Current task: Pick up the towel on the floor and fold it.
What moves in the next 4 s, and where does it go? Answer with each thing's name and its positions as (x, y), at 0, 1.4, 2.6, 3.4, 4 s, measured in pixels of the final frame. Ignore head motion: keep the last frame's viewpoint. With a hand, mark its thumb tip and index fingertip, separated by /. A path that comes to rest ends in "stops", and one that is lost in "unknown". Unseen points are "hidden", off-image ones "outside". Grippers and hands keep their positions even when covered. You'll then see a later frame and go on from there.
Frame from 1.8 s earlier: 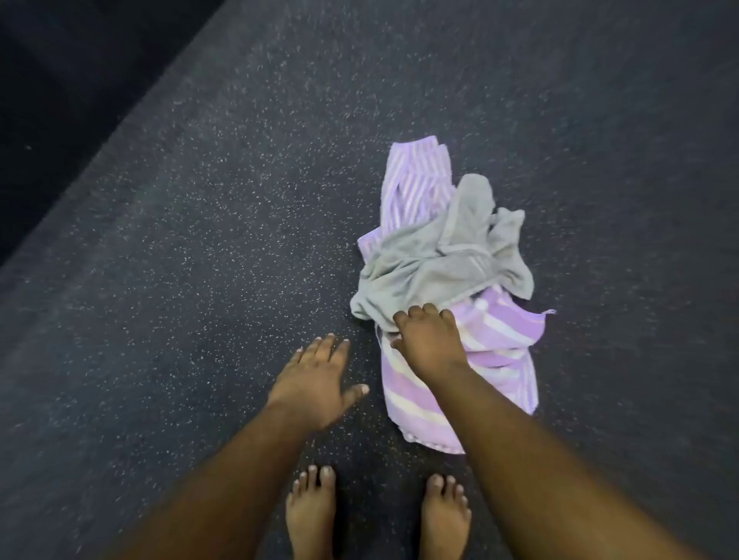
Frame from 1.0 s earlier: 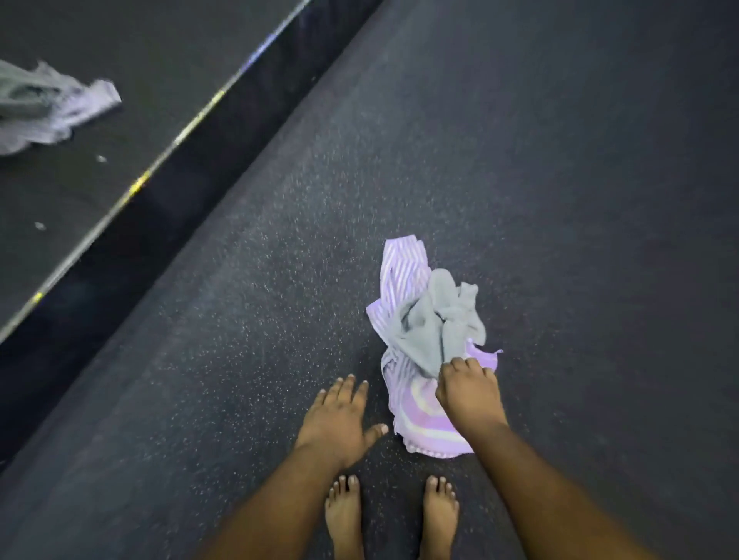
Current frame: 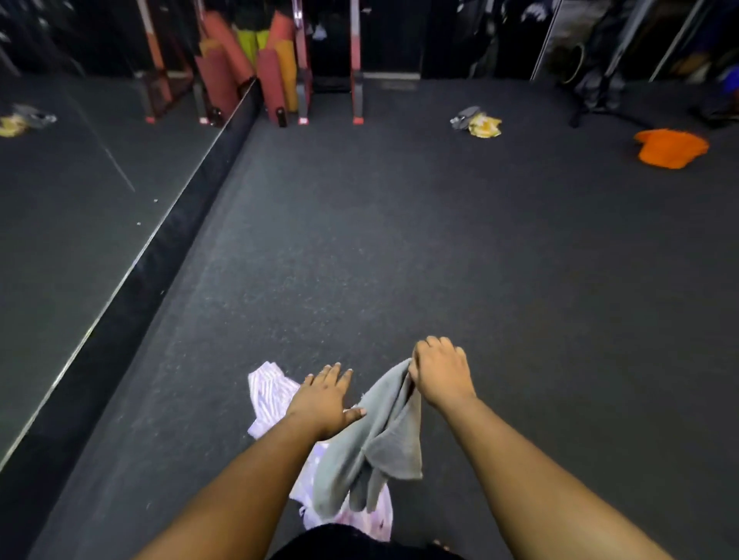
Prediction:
grey towel: (372, 445) (650, 200) (727, 105) outside outside
left hand: (364, 405)/(348, 365) (647, 168)/(637, 152) (727, 84)/(721, 74) outside outside
right hand: (415, 357)/(418, 358) (696, 160)/(694, 165) outside outside outside

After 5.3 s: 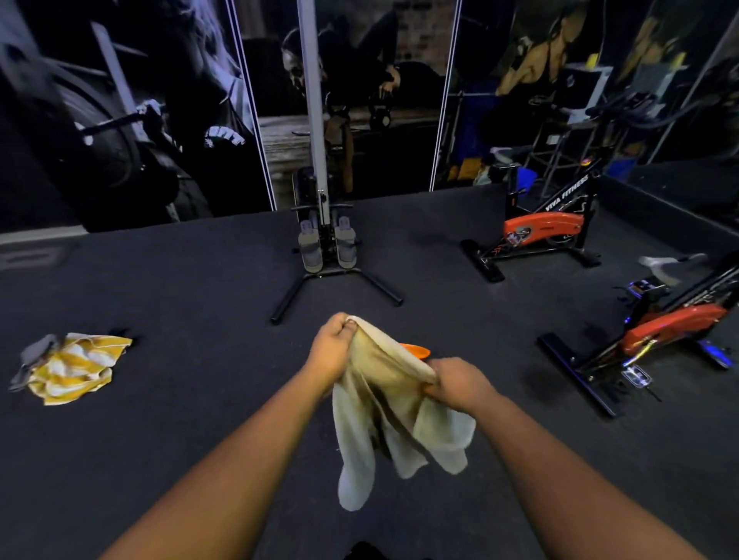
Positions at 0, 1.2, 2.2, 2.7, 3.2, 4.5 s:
grey towel: (393, 404) (393, 368) (395, 385) (390, 389) (413, 392) (393, 379)
left hand: (346, 322)/(348, 333) (407, 365)/(402, 347) (364, 339)/(372, 345) (339, 326)/(347, 336) (333, 320)/(336, 335) (289, 330)/(293, 311)
right hand: (425, 386)/(430, 378) (423, 285)/(409, 286) (423, 337)/(410, 339) (442, 315)/(429, 321) (465, 322)/(463, 331) (501, 345)/(491, 334)

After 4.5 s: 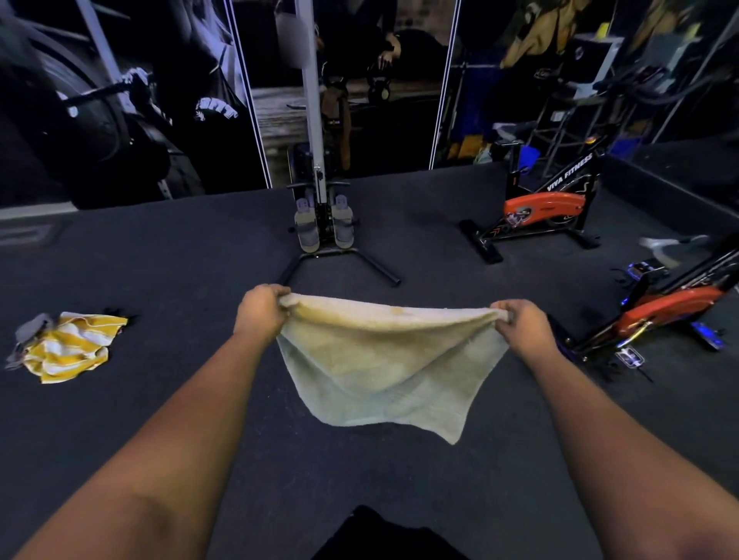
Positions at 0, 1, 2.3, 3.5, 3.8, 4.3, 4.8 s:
grey towel: (390, 360) (382, 416) (360, 392) (379, 359) (381, 351) (390, 379) (388, 367)
left hand: (284, 310)/(288, 291) (352, 354)/(353, 358) (328, 326)/(333, 320) (313, 291)/(316, 288) (346, 296)/(343, 292) (342, 332)/(353, 335) (348, 329)/(308, 309)
right hand: (501, 327)/(491, 316) (417, 356)/(423, 368) (421, 377)/(424, 362) (435, 303)/(441, 291) (437, 276)/(434, 275) (422, 315)/(418, 322) (425, 319)/(432, 320)

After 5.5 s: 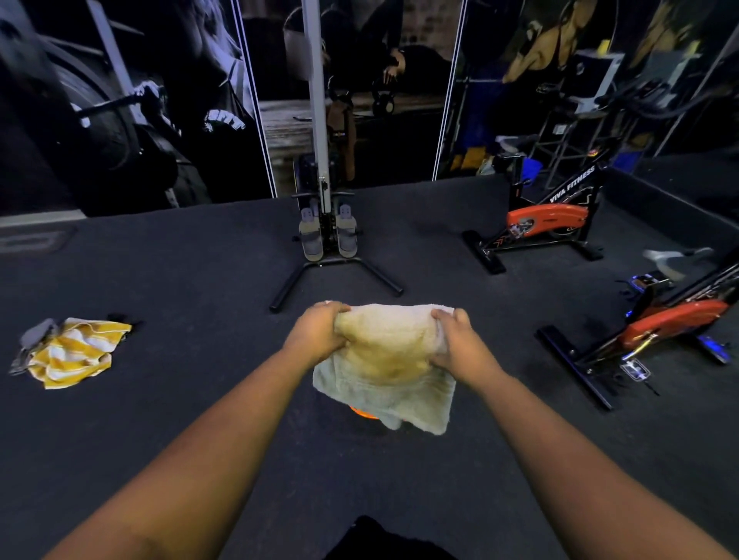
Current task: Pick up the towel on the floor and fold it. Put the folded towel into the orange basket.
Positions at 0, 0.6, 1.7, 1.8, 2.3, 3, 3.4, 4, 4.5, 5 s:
grey towel: (387, 364) (398, 344) (409, 346) (407, 348) (393, 374) (388, 403) (386, 405) (386, 405) (386, 405) hidden
left hand: (344, 340)/(348, 311) (356, 295)/(345, 290) (383, 305)/(381, 311) (381, 306)/(377, 313) (378, 347)/(375, 349) (377, 401)/(374, 383) (379, 404)/(375, 390) (378, 341)/(363, 334) (330, 340)/(293, 342) outside
right hand: (431, 357)/(433, 318) (457, 306)/(458, 303) (433, 292)/(429, 307) (423, 296)/(421, 310) (407, 346)/(411, 340) (395, 399)/(398, 379) (392, 401)/(396, 386) (384, 331)/(387, 322) (326, 334)/(315, 319) outside

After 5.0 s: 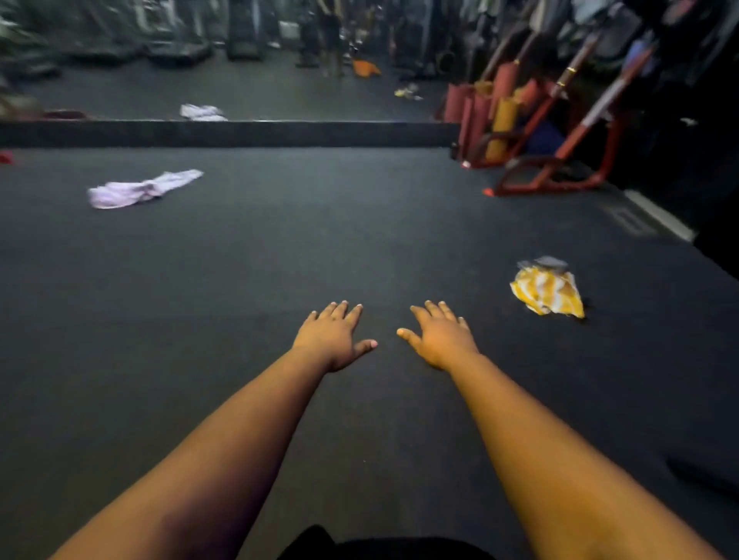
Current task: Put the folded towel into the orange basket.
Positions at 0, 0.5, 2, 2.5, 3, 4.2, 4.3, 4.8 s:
left hand: (366, 335)/(347, 297) (169, 236)/(143, 209) (83, 122)/(68, 114) (69, 109)/(58, 105) (66, 103)/(59, 101) (94, 120)/(90, 124) (100, 127)/(96, 131) (123, 173)/(119, 176)
right hand: (389, 323)/(405, 300) (198, 222)/(212, 201) (101, 118)/(111, 113) (85, 105)/(95, 103) (83, 100)/(94, 99) (109, 121)/(119, 125) (114, 128)/(123, 132) (138, 173)/(143, 174)

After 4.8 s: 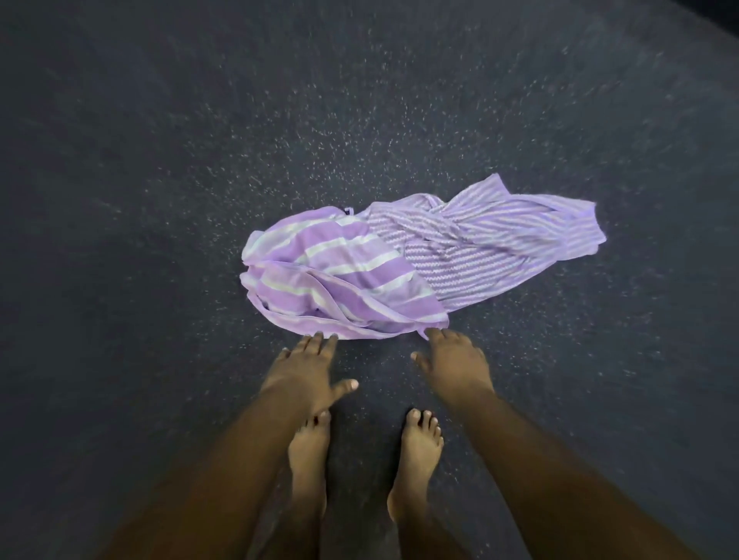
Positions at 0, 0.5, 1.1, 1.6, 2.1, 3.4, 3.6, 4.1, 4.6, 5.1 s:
purple towel with wide white stripes: (335, 277) (336, 274) (322, 334) hidden hidden hidden hidden hidden hidden hidden
left hand: (356, 376)/(333, 326) (352, 353)/(336, 311) outside/(361, 371) unknown
right hand: (414, 351)/(427, 332) (415, 328)/(411, 317) (506, 537)/(499, 484) unknown

